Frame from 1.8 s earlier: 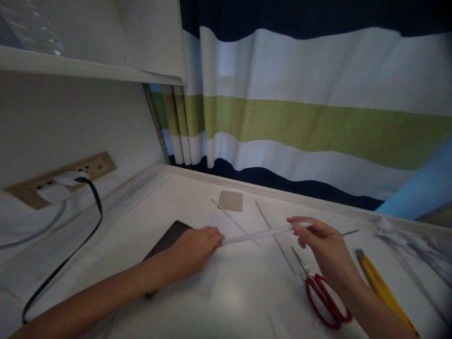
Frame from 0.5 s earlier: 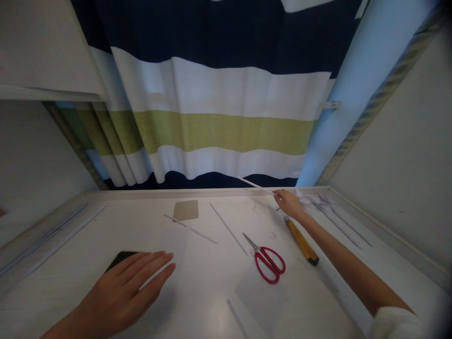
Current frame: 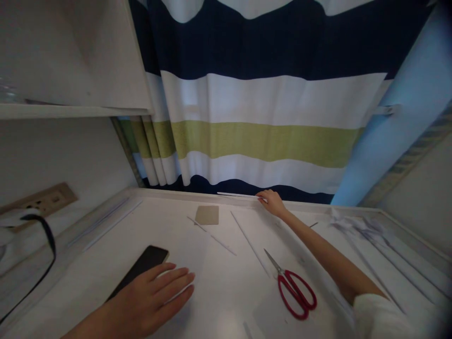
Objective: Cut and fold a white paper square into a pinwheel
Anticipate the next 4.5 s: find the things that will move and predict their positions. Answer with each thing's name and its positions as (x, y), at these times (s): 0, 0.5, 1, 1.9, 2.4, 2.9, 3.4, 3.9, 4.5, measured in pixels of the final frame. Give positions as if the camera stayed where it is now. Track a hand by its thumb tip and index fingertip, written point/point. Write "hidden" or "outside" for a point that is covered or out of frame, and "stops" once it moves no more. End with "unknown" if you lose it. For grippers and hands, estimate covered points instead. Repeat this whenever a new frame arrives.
rolled white paper stick: (240, 195) (179, 206) (182, 205) stops
white paper square: (275, 321) (275, 321) (275, 321) (275, 321) (278, 321) (285, 286) (295, 279) (259, 252) (259, 271)
left hand: (179, 300)/(194, 293) (178, 318)/(189, 316) outside outside/(202, 325) outside/(233, 317) (227, 305)/(229, 291) (249, 277)/(247, 265) (249, 275)/(252, 265) (231, 261)/(240, 254)
right hand: (258, 200)/(257, 195) (194, 203)/(193, 197) (208, 236)/(204, 229) outside/(275, 320) outside/(255, 319) (277, 293)/(273, 267) (296, 281)/(298, 270) (265, 256)/(267, 230) (275, 277)/(275, 266)

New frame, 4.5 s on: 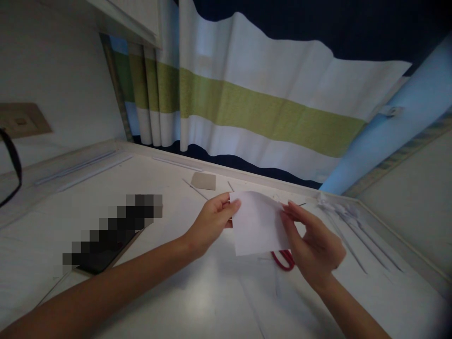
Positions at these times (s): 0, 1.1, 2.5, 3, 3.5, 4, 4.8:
white paper square: (259, 224) (261, 218) (254, 232) (255, 245) (254, 257) (254, 259) (256, 265)
left hand: (243, 200)/(249, 198) (240, 197)/(249, 201) (256, 221)/(258, 212) (258, 229)/(259, 216) (265, 245)/(268, 225) (266, 247)/(273, 232) (266, 248)/(276, 235)
right hand: (285, 219)/(293, 204) (252, 256)/(277, 199) (261, 240)/(258, 215) (253, 242)/(250, 237) (267, 233)/(263, 226) (269, 231)/(269, 227) (270, 228)/(269, 227)

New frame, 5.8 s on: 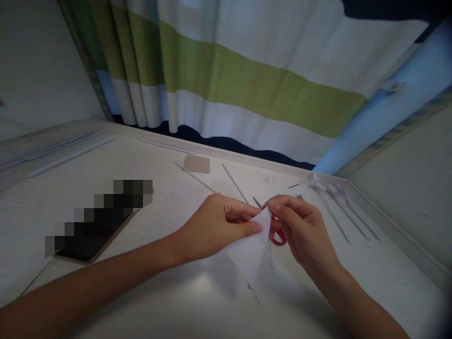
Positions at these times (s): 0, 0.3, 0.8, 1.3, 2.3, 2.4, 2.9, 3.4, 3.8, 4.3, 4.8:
left hand: (263, 229)/(274, 214) (262, 227)/(273, 212) (264, 231)/(274, 213) (264, 232)/(274, 212) (266, 232)/(272, 217) (266, 233)/(271, 219) (265, 232)/(267, 221) (262, 226)/(262, 217) stops
right hand: (269, 207)/(269, 211) (269, 206)/(267, 207) (268, 205)/(269, 208) (270, 205)/(269, 208) (270, 206)/(272, 211) (271, 207)/(273, 212) (266, 205)/(270, 212) (264, 202)/(264, 209) (262, 203)/(262, 211) (264, 208)/(268, 213) (261, 209)/(266, 223)

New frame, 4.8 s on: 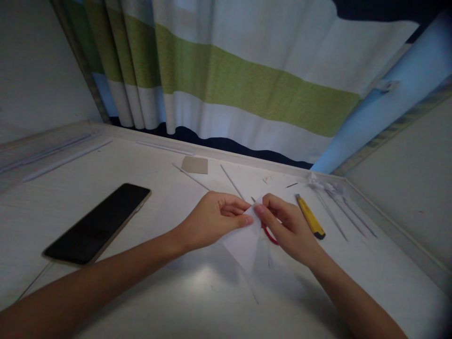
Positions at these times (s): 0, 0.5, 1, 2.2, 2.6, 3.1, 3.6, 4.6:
white paper square: (244, 238) (244, 236) (243, 237) (241, 228) (242, 227) (241, 225) (237, 215) (228, 201)
left hand: (256, 220)/(256, 215) (256, 220)/(255, 213) (252, 217)/(251, 209) (250, 209)/(250, 202) (253, 209)/(252, 202) (251, 207)/(251, 200) (247, 200)/(246, 194) (233, 182)/(233, 174)
right hand: (257, 208)/(263, 221) (255, 207)/(263, 227) (253, 207)/(260, 227) (247, 214)/(252, 234) (247, 215)/(266, 244) (246, 217)/(263, 243) (242, 220)/(260, 245) (239, 222)/(251, 243)

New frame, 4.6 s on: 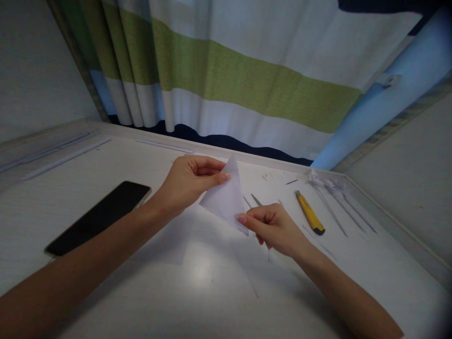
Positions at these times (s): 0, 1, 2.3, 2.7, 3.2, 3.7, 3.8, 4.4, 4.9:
white paper square: (227, 197) (234, 181) (232, 233) (251, 210) (244, 198) (243, 199) stops
red-handled scissors: (268, 217) (268, 217) (272, 216) (275, 210) (288, 225) (291, 235) stops
left hand: (232, 177)/(231, 170) (224, 167)/(227, 163) (248, 233)/(254, 244) (264, 212)/(278, 224) (259, 197)/(273, 209) (258, 198)/(269, 209) (258, 198)/(270, 208) (259, 199)/(270, 212) (260, 202)/(273, 215)
right hand: (238, 217)/(250, 238) (266, 191)/(261, 197) (276, 225)/(276, 221) (277, 215)/(279, 214) (310, 234)/(279, 228) (311, 242)/(281, 241) (311, 243)/(279, 238) (307, 248)/(278, 242) (302, 246)/(276, 242)

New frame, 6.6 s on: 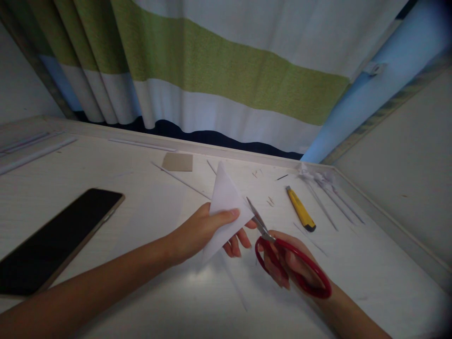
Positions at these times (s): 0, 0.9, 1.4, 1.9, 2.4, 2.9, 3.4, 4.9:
red-handled scissors: (279, 248) (278, 250) (278, 250) (276, 250) (274, 251) (273, 251) (269, 252) (289, 248)
left hand: (242, 212)/(259, 226) (241, 212)/(258, 226) (241, 212)/(258, 225) (239, 207)/(255, 223) (236, 203)/(254, 220) (236, 202)/(255, 219) (236, 204)/(255, 222) (236, 202)/(251, 221)
right hand: (287, 255)/(261, 255) (285, 255)/(260, 258) (282, 252)/(263, 259) (278, 251)/(266, 265) (277, 250)/(266, 267) (274, 252)/(258, 255) (270, 251)/(260, 262) (305, 256)/(273, 255)

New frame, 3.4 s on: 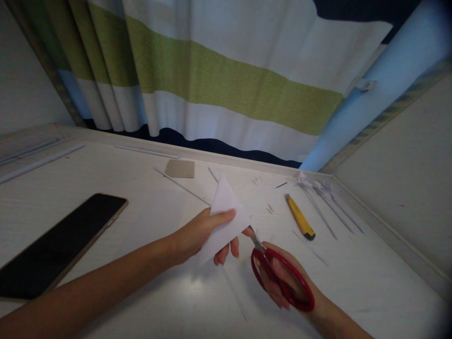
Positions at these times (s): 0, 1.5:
red-handled scissors: (268, 259) (287, 255)
right hand: (269, 258)/(259, 269) (302, 263)/(272, 262)

